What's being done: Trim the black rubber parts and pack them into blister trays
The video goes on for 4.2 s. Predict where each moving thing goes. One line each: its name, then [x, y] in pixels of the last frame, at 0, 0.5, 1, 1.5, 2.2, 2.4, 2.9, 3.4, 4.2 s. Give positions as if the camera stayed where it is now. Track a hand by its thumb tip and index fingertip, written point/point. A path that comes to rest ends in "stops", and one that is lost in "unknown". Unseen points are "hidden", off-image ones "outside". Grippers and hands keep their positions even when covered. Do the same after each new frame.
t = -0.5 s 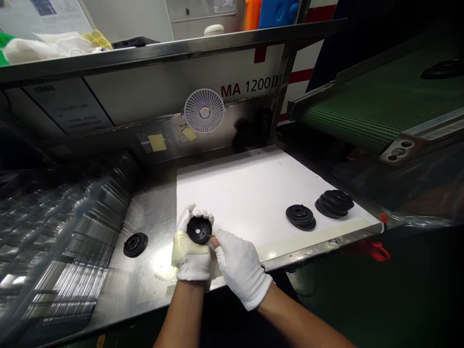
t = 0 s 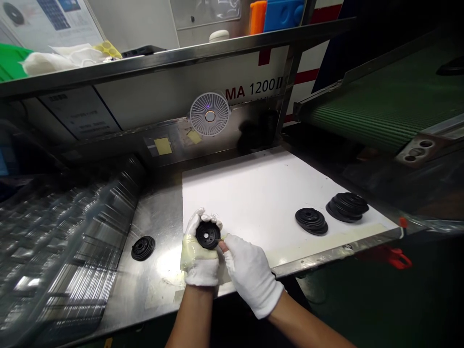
round black rubber part: [207, 235] [202, 237] [206, 232] [206, 234] [204, 239] [204, 242] [200, 243] [185, 244] [179, 299]
metal trimming knife: [219, 241] [215, 242] [216, 243] [213, 246] [216, 247] [218, 247] [225, 250] [245, 232] outside
left hand: [202, 216]/[202, 213] [201, 222]/[193, 215] [198, 218]/[202, 205] [197, 215]/[195, 206] [197, 221]/[200, 208] [196, 220]/[197, 212] [192, 224]/[196, 213] [171, 222]/[183, 210] [159, 288]/[178, 260]
right hand: [224, 242]/[223, 249] [220, 245]/[219, 253] [222, 244]/[220, 251] [219, 249]/[219, 258] [223, 250]/[220, 257] [222, 252]/[220, 259] [226, 255]/[228, 270] [250, 244]/[242, 219] [263, 331]/[250, 313]

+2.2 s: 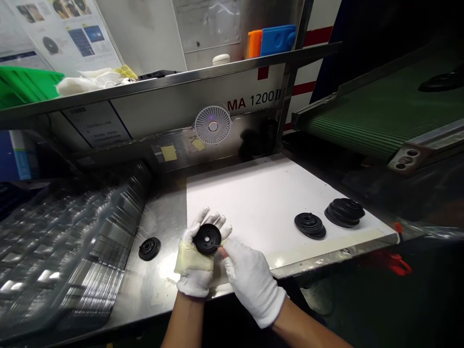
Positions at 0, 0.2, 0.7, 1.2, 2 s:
round black rubber part: [207, 239] [207, 241] [204, 243] [190, 243] [186, 290]
metal trimming knife: [219, 246] [221, 247] [226, 248] [246, 234] outside
left hand: [201, 222]/[204, 210] [201, 221]/[202, 214] [197, 225]/[200, 214] [178, 223]/[188, 212] [169, 279]/[185, 256]
right hand: [225, 249]/[222, 256] [224, 251]/[223, 259] [228, 253]/[229, 267] [250, 245]/[243, 222] [256, 307]/[247, 297]

